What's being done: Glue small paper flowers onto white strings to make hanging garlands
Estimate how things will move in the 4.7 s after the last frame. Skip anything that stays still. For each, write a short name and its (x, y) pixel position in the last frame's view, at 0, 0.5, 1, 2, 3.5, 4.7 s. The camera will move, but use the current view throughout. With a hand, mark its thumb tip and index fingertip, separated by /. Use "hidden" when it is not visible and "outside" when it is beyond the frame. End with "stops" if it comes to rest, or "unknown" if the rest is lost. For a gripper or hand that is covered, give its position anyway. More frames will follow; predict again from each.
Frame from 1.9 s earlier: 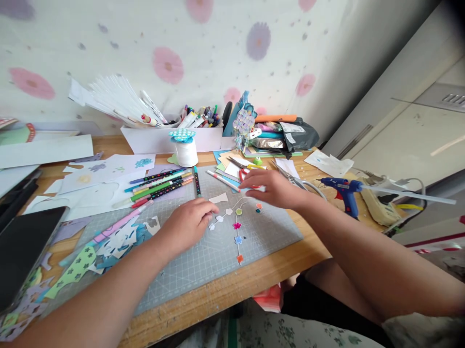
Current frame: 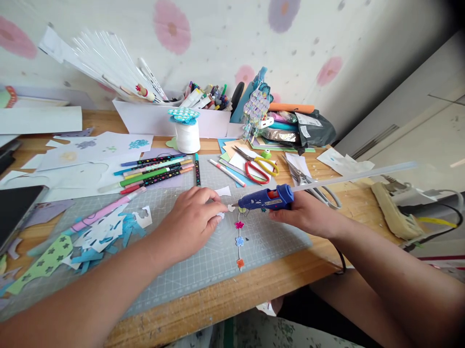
blue hot glue gun: (270, 199) (268, 200) (268, 200) (267, 201) (303, 185) (365, 196)
left hand: (218, 213)/(229, 213) (220, 216)/(230, 214) (222, 218)/(230, 214) (223, 223)/(231, 216) (240, 195)/(235, 184) (225, 183)/(221, 187)
right hand: (270, 214)/(267, 214) (268, 214)/(261, 213) (269, 214)/(260, 211) (271, 213)/(260, 209) (291, 205)/(290, 205) (370, 210)/(381, 217)

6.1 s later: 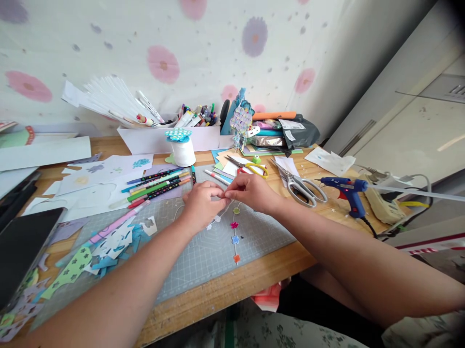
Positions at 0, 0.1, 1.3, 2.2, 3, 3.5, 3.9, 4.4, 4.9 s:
white string with white paper flowers: (217, 218) (217, 218) (218, 217) (218, 217) (218, 217) (220, 215) (228, 211) (221, 217) (221, 217)
right hand: (227, 195)/(227, 197) (229, 195)/(226, 195) (232, 204)/(233, 206) (228, 203)/(229, 203) (232, 200)/(234, 202) (233, 201)/(234, 203) (244, 176)/(247, 179) (311, 133)/(320, 138) (313, 167)/(312, 163)

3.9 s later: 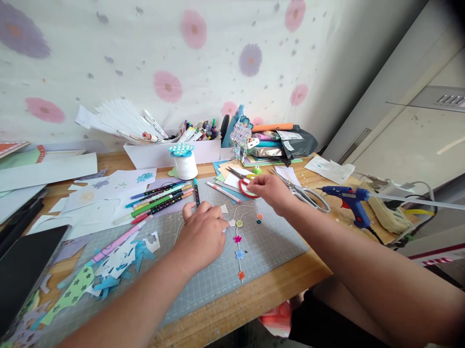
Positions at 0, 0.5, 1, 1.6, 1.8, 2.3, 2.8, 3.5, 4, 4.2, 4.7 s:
white string with white paper flowers: (231, 223) (225, 230) (225, 230) (225, 230) (222, 230) (213, 231) (225, 226) stops
orange paper flower with white back: (260, 217) (260, 217) (260, 217) (260, 217) (260, 217) (260, 217) (260, 216) (261, 215) (247, 212) (233, 216) (220, 209)
left hand: (217, 230)/(228, 236) (213, 221)/(225, 226) (215, 218)/(227, 219) (216, 236)/(216, 238) (211, 232)/(213, 238) (198, 232)/(201, 240) (215, 221)/(228, 225) (215, 212)/(225, 215) (228, 210)/(230, 207) (234, 216)/(235, 211) (219, 210)/(219, 209)
right hand: (246, 187)/(250, 191) (309, 146)/(318, 150) (313, 178)/(312, 173) (270, 204)/(264, 207) (261, 208)/(253, 210) (259, 207)/(255, 212) (245, 213)/(242, 218) (263, 216)/(258, 219) (253, 211)/(253, 215) (239, 216)/(237, 222) (248, 208)/(244, 212)

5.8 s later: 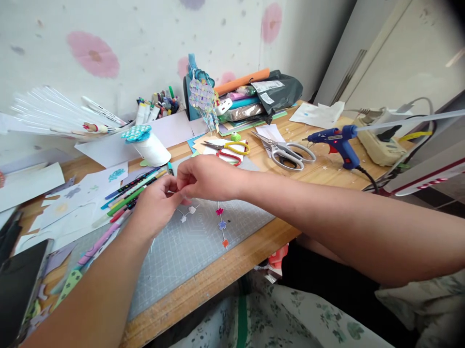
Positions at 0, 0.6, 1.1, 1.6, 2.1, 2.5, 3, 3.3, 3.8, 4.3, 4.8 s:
blue hot glue gun: (337, 140) (337, 140) (337, 140) (337, 140) (337, 140) (337, 140) (337, 140) (337, 140) (380, 108) (246, 172) (239, 176)
white string with white paper flowers: (185, 218) (185, 218) (189, 210) stops
orange paper flower with white back: hidden (192, 190) (205, 183) (208, 192) stops
left hand: (193, 191)/(187, 188) (193, 192)/(192, 189) (207, 187)/(209, 187) (207, 189)/(211, 190) (202, 186)/(207, 188) (188, 193)/(197, 195) (181, 214)/(195, 209) (188, 216)/(194, 211) (189, 219)/(193, 214) stops
right hand: (188, 193)/(186, 194) (199, 181)/(192, 185) (213, 175)/(206, 180) (220, 173)/(212, 177) (227, 176)/(221, 180) (226, 177)/(221, 181) (352, 154)/(351, 156) (356, 158)/(364, 153) (349, 135)/(354, 129) (241, 188)/(240, 186) (237, 187)/(233, 188)

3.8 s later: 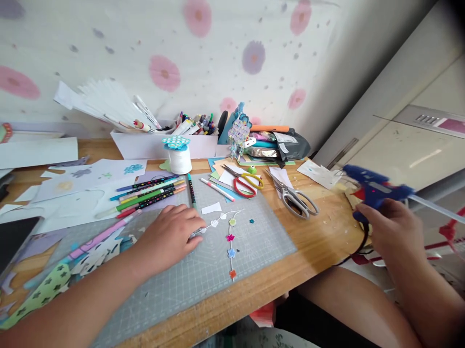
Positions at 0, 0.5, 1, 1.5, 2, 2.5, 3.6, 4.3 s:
blue hot glue gun: (376, 189) (264, 206) (255, 207) (255, 206) (254, 208) (251, 209) (299, 182) (336, 194)
left hand: (200, 236)/(204, 231) (201, 237)/(205, 232) (201, 237)/(205, 233) (201, 237)/(204, 233) (206, 233)/(211, 225) (219, 236)/(221, 222) (215, 229)/(219, 220) (207, 220)/(213, 214)
right hand: (353, 202)/(355, 197) (261, 220)/(259, 218) (255, 218)/(250, 217) (255, 216)/(254, 218) (255, 217)/(251, 218) (254, 218)/(250, 217) (288, 195)/(290, 195) (328, 200)/(339, 208)

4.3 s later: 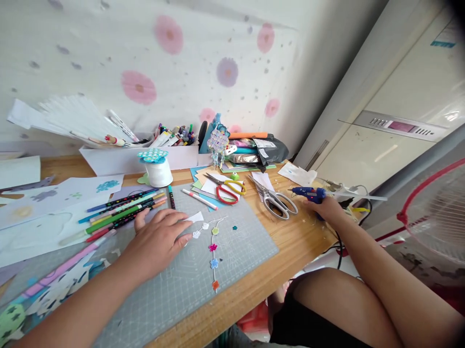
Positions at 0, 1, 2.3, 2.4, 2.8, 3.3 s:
small teal paper flower: (235, 228) (235, 230) (212, 216) (213, 215) hidden hidden
left hand: (188, 233)/(195, 227) (177, 230)/(183, 228) (176, 237)/(187, 238) (177, 238)/(188, 240) (179, 247)/(187, 249) (180, 247)/(188, 249)
right hand: (305, 201)/(315, 207) (239, 232)/(236, 232) (215, 214)/(214, 219) (216, 213)/(215, 218) (219, 211)/(218, 215) (217, 214)/(215, 218)

